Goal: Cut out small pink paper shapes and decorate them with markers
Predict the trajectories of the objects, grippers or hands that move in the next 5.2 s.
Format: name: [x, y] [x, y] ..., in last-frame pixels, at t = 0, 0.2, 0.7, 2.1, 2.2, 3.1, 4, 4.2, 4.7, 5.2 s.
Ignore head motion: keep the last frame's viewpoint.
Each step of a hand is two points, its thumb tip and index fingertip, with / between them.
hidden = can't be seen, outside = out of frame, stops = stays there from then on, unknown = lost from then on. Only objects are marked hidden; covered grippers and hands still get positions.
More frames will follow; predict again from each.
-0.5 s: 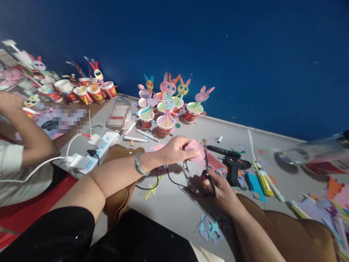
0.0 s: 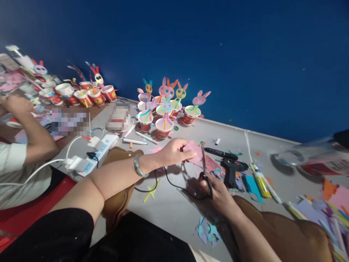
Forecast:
black-handled scissors: [204, 172] [204, 172] [206, 172] [227, 180] [225, 179] [208, 175] stops
pink paper cut into a circle: [193, 151] [193, 151] [191, 150] [195, 147] [199, 156] [201, 155] [202, 159] stops
left hand: [197, 154]/[185, 155] [196, 153]/[186, 154] [196, 152]/[191, 151] [198, 151]/[195, 154] [201, 160]/[199, 163] [202, 156]/[195, 157] [204, 162]/[195, 161] stops
right hand: [199, 178]/[203, 187] [198, 177]/[204, 187] [200, 176]/[204, 186] [225, 193]/[217, 197] unknown

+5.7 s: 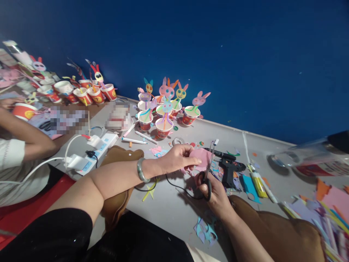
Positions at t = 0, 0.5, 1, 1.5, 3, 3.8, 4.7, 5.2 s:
left hand: [203, 161]/[197, 160] [202, 159]/[195, 159] [203, 161]/[192, 161] [202, 160]/[192, 160] [202, 158]/[190, 159] [202, 159]/[190, 159] [200, 158]/[189, 157] [198, 156]/[188, 154]

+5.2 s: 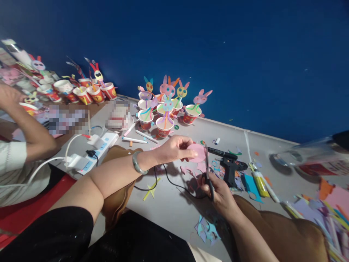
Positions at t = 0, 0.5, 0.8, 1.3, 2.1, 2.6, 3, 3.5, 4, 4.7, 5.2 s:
black-handled scissors: [207, 174] [207, 174] [207, 174] [207, 173] [241, 168] [235, 168] [230, 166] stops
pink paper cut into a circle: [196, 154] [197, 156] [197, 156] [196, 153] [158, 167] [146, 174] stops
left hand: [200, 155]/[190, 154] [200, 159]/[191, 156] [200, 158]/[190, 155] [199, 155]/[189, 153] [156, 165]/[154, 161] [144, 169]/[146, 167] [142, 168]/[146, 166] [146, 163]/[149, 160] [153, 162]/[156, 165] [160, 152]/[161, 153] [162, 151]/[163, 152]
right hand: [201, 182]/[201, 189] [201, 182]/[200, 188] [202, 184]/[202, 189] [202, 181]/[201, 188] [223, 167]/[219, 175] [219, 167]/[219, 175] [215, 167]/[218, 176] stops

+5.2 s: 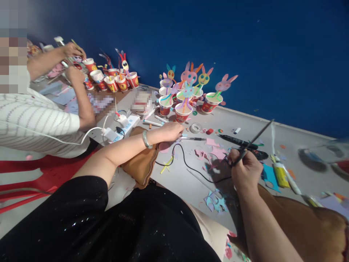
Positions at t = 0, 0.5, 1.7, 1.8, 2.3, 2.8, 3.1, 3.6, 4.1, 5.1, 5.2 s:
black-handled scissors: [246, 148] [246, 148] [254, 149] [256, 148] [255, 148] [243, 151] [246, 159] [217, 157] [218, 157] [223, 156] [223, 156]
small pink paper scrap: [219, 152] [219, 152] [221, 155] [220, 155] [219, 140] [219, 138] [217, 131] [212, 128] [213, 133] [219, 134] [219, 135]
left hand: [180, 134]/[180, 135] [189, 135]/[188, 135] [213, 151]/[217, 151] [209, 151]/[215, 153] [218, 146]/[215, 143] [219, 143]/[216, 143] [220, 133]/[213, 135] [214, 128]/[207, 127] [213, 136]/[207, 135] [221, 135]/[216, 137] [221, 136]/[215, 138]
right hand: [231, 150]/[232, 159] [230, 150]/[233, 159] [237, 149]/[237, 158] [237, 148]/[237, 158] [234, 151]/[235, 159] [226, 155]/[230, 157] [226, 160]/[229, 164] [208, 161]/[210, 171] [212, 157]/[211, 172] [211, 160]/[216, 164] [211, 160]/[216, 164]

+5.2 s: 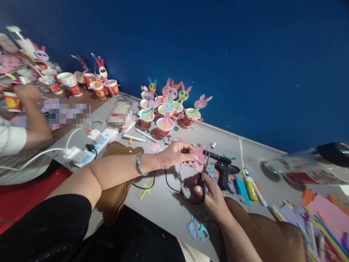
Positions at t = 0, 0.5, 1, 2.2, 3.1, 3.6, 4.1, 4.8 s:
small pink paper scrap: [198, 156] [201, 154] [202, 160] [202, 163] [200, 162] [199, 164] stops
left hand: [200, 159]/[195, 160] [199, 158]/[194, 159] [203, 165]/[197, 165] [202, 164]/[196, 167] [202, 164]/[195, 166] [200, 166]/[194, 169] stops

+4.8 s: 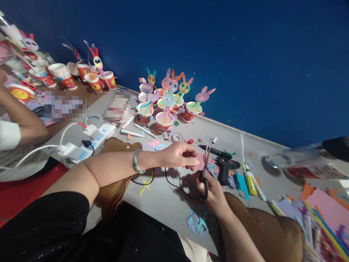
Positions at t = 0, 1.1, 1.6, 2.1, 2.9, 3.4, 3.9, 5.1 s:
left hand: [199, 163]/[193, 166] [200, 161]/[193, 163] [198, 161]/[192, 162] [199, 157]/[193, 161] [199, 158]/[192, 161] [199, 157]/[192, 159] [200, 154]/[192, 156] unknown
right hand: [197, 183]/[199, 186] [197, 182]/[198, 186] [198, 182]/[200, 187] [197, 182]/[199, 186] [196, 182]/[199, 187] [196, 180]/[198, 187] [195, 178]/[198, 185] [194, 176]/[198, 182]

